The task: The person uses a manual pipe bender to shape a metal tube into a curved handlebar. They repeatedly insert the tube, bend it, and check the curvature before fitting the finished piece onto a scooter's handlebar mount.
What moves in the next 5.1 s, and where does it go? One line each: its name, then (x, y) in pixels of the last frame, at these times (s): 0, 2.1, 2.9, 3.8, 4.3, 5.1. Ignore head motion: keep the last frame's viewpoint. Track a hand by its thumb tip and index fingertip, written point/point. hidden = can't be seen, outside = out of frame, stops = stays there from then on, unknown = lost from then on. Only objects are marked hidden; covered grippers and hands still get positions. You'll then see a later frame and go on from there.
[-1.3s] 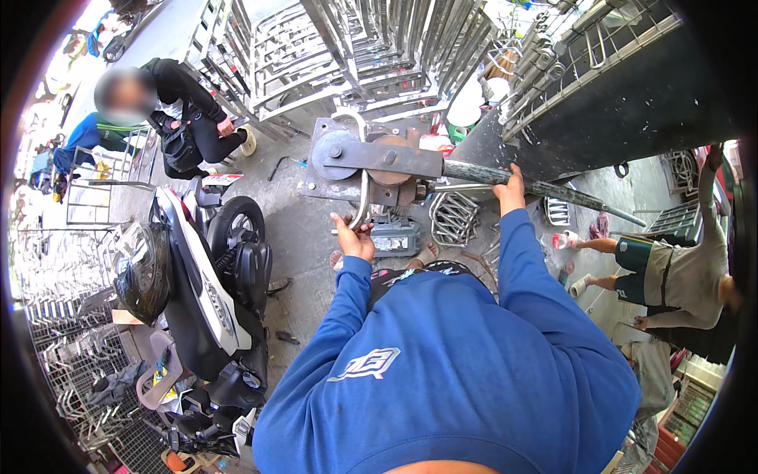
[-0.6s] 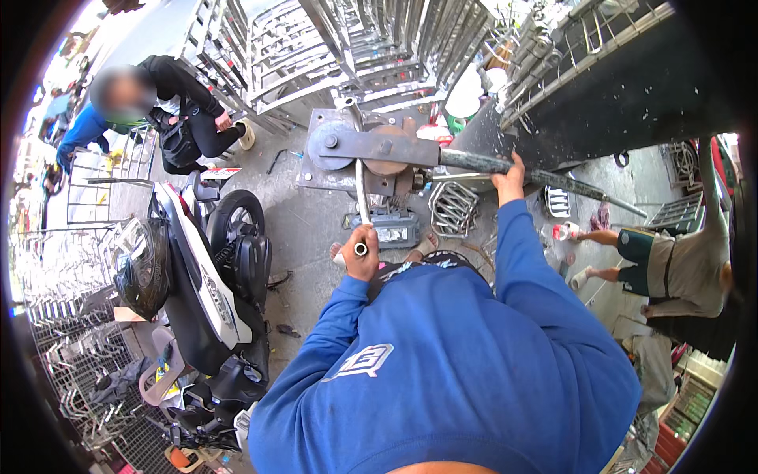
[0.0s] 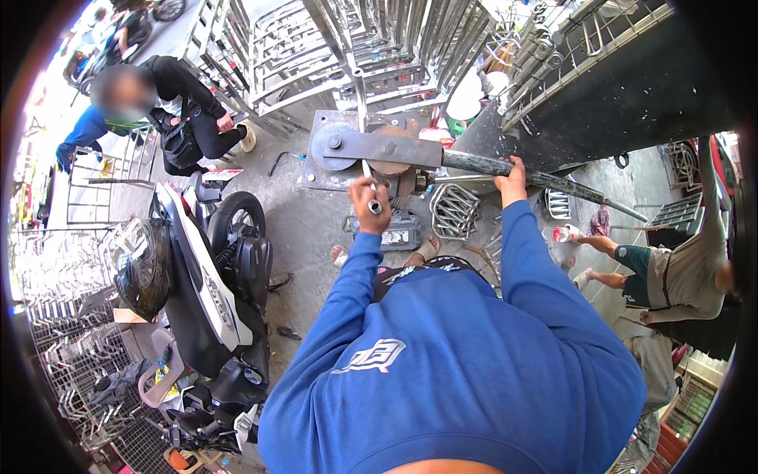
bent chrome metal tube: (362, 133) (353, 121) (342, 122) (317, 116) (306, 127) (293, 208)
left hand: (377, 186)/(372, 193) (329, 63)/(337, 72) (277, 83)/(297, 80) (256, 107)/(268, 100) (258, 130)/(275, 133) (263, 246)/(276, 254)
right hand: (512, 154)/(510, 158) (350, 177)/(347, 191) (355, 173)/(353, 175) (361, 172)/(358, 166) (364, 170)/(364, 177) (350, 198)/(338, 196)

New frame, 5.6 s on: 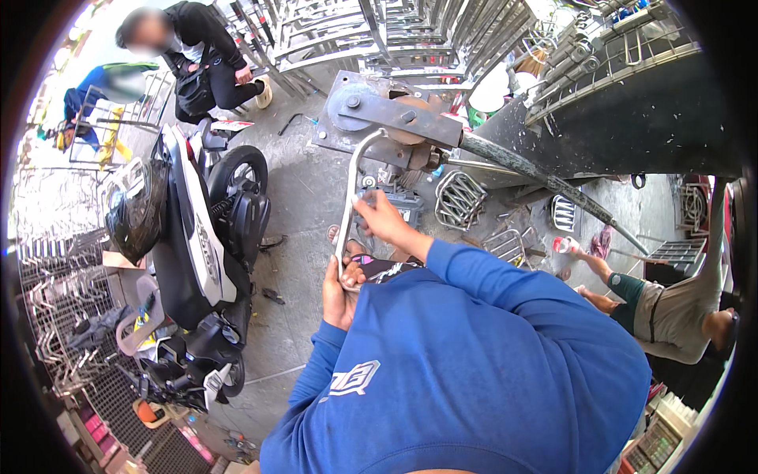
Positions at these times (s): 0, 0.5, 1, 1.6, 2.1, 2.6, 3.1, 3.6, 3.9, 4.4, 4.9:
bent chrome metal tube: (349, 199) (354, 206) (320, 186) (325, 142) (324, 147) (341, 160) (344, 157) (343, 152) (358, 152) (359, 150) (377, 146)
long steel lever of the pipe bender: (497, 154) (497, 154) (497, 154) (497, 154) (497, 154) (497, 154) (497, 154) (497, 154) (497, 154) (497, 177) (495, 183)
left hand: (332, 257)/(348, 262) (294, 242)/(321, 241) (256, 182)/(274, 195) (275, 125)/(276, 135) (279, 134)/(283, 141) (282, 162)/(289, 164) (269, 148)/(279, 161) (273, 142)/(279, 155) (276, 154)/(283, 165) (279, 158)/(282, 166) (317, 187)/(330, 196)
right hand: (354, 201)/(361, 198) (346, 182)/(352, 190) (339, 168)/(342, 173) (349, 137)/(346, 147) (361, 138)/(353, 146) (375, 138)/(361, 149) (363, 143)/(356, 154) (356, 142)/(345, 152) (411, 170)/(400, 182) (546, 182)/(542, 183) (541, 190)/(538, 194)

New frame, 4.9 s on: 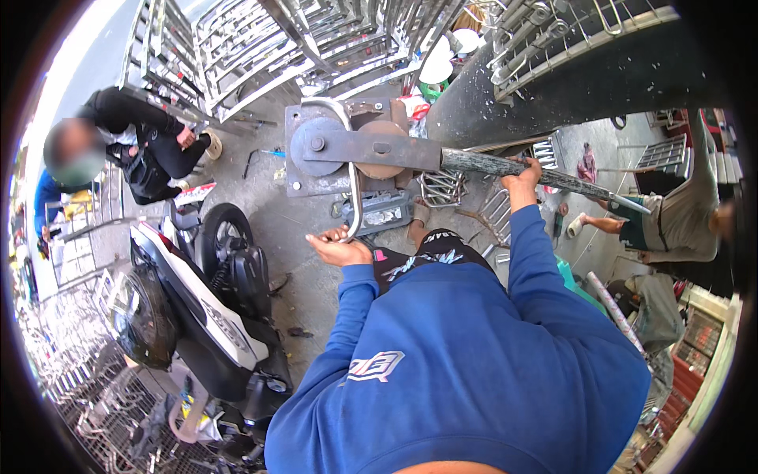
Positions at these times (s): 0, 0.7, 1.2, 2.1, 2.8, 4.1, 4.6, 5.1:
bent chrome metal tube: (353, 172) (351, 168) (346, 131) (348, 143) (351, 167) (344, 148) (346, 166) (347, 174)
long steel lever of the pipe bender: (480, 164) (474, 145) (479, 138) (480, 137) (478, 121) (492, 171) (472, 158) (480, 155)
left hand: (310, 236)/(326, 240) (355, 200)/(361, 213) (355, 186)/(359, 201) (343, 191)/(350, 201) (347, 186)/(354, 194) (336, 177)/(341, 181) (324, 182)/(335, 190) (319, 176)/(332, 183)
right hand: (527, 157)/(525, 161) (516, 132)/(514, 136) (516, 128)/(510, 131) (549, 137)/(554, 139) (555, 141)/(557, 137) (557, 199)/(559, 198) (595, 219)/(594, 221) (601, 234)/(601, 232)

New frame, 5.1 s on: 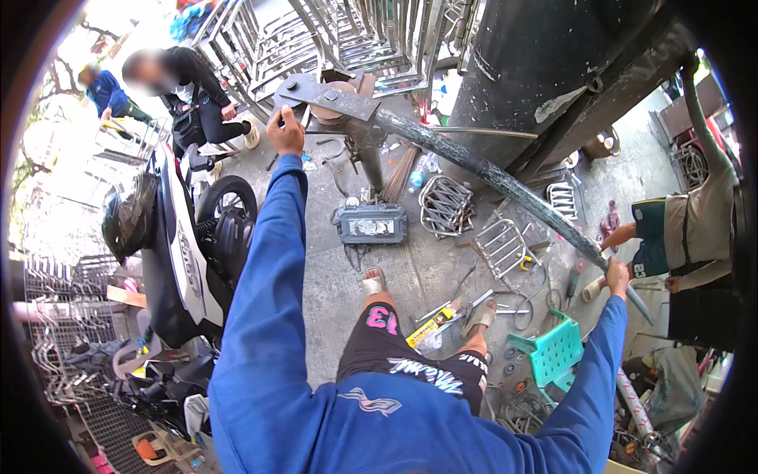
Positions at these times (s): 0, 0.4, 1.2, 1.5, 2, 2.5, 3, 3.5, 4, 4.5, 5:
bent chrome metal tube: (308, 113) (307, 111) (307, 100) (308, 98) (308, 109) (305, 107) (308, 109) (309, 97) (307, 92) (308, 108) (309, 101)
long steel lever of the pipe bender: (471, 164) (467, 156) (487, 137) (498, 149) (473, 163) (470, 154) (470, 154) (479, 138) (487, 143) (460, 174) (459, 156)
left hand: (284, 106)/(295, 118) (286, 106)/(297, 117) (287, 92)/(294, 93) (287, 90)/(295, 92) (280, 106)/(293, 115) (282, 103)/(293, 109) (285, 101)/(297, 109) (290, 92)/(298, 96) (287, 89)/(298, 95) (281, 105)/(292, 114) (284, 96)/(296, 104)
right hand: (612, 263)/(612, 261) (610, 257)/(609, 256) (618, 268)/(619, 266) (615, 286)/(616, 286) (613, 269)/(613, 277) (627, 244)/(627, 250) (613, 259)/(614, 266) (616, 268)/(619, 266) (616, 287)/(617, 287) (609, 269)/(608, 269) (610, 253)/(621, 242)

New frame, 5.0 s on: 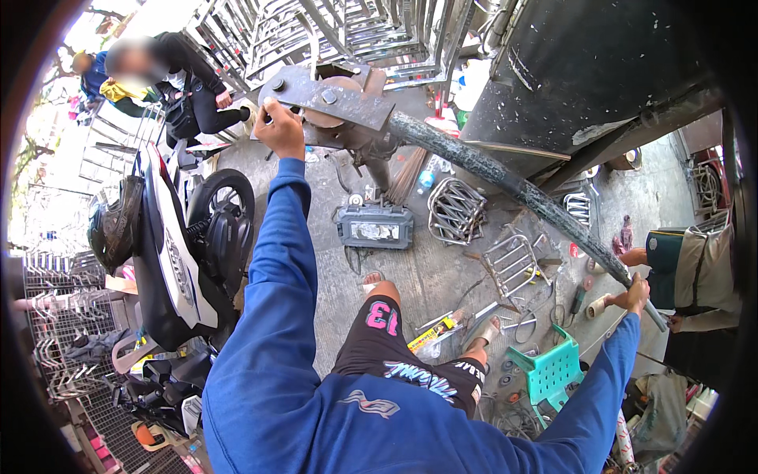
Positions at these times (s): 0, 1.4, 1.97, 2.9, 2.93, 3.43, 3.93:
bent chrome metal tube: (301, 104) (306, 87) (307, 92) (298, 111) (300, 112) stops
long steel lever of the pipe bender: (476, 162) (514, 137) (499, 158) (483, 135) (480, 140) (472, 142) (480, 159)
left hand: (269, 99)/(284, 109) (277, 78)/(290, 88) (275, 88)/(287, 103) (281, 140)/(284, 158) (281, 141)/(283, 161) (277, 153)/(273, 175) (285, 164)/(283, 177)
right hand: (624, 290)/(637, 280) (642, 285)/(641, 286) (633, 305)/(633, 303) (585, 159)/(575, 154) (584, 157)/(573, 151) (576, 159)/(561, 147) (547, 167)/(539, 164)

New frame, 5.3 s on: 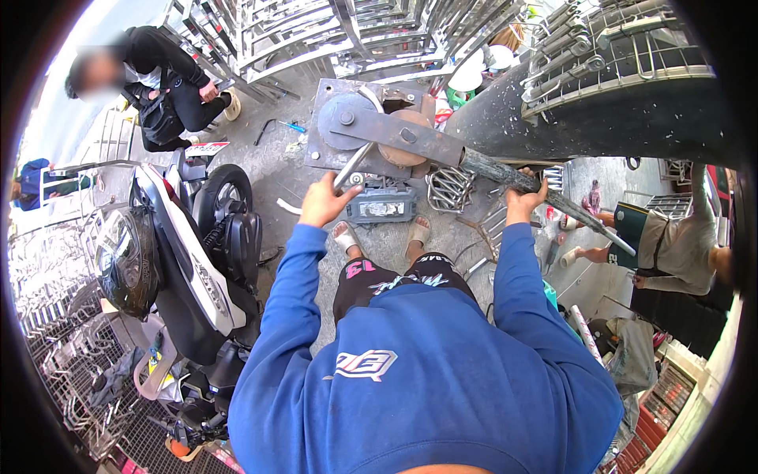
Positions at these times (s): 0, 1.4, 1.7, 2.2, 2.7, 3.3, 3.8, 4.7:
bent chrome metal tube: (358, 158) (327, 164) (331, 163) (323, 161) (322, 162) (310, 155) (299, 218) (396, 216)
long steel lever of the pipe bender: (488, 167) (474, 192) (487, 164) (478, 195) (491, 161) (476, 201) (486, 165) (532, 205)
left hand: (350, 188)/(331, 188) (313, 181)/(310, 177) (314, 179)/(310, 174) (305, 175)/(302, 170) (305, 175)/(301, 171) (285, 157)/(278, 152) (272, 218)/(268, 213) (337, 227)/(304, 224)
right hand: (544, 177)/(535, 175) (531, 205)/(525, 205) (539, 166)/(535, 168) (531, 206)/(526, 205) (538, 160)/(536, 162) (525, 219)/(520, 213) (537, 168)/(532, 168) (503, 180)/(496, 201)

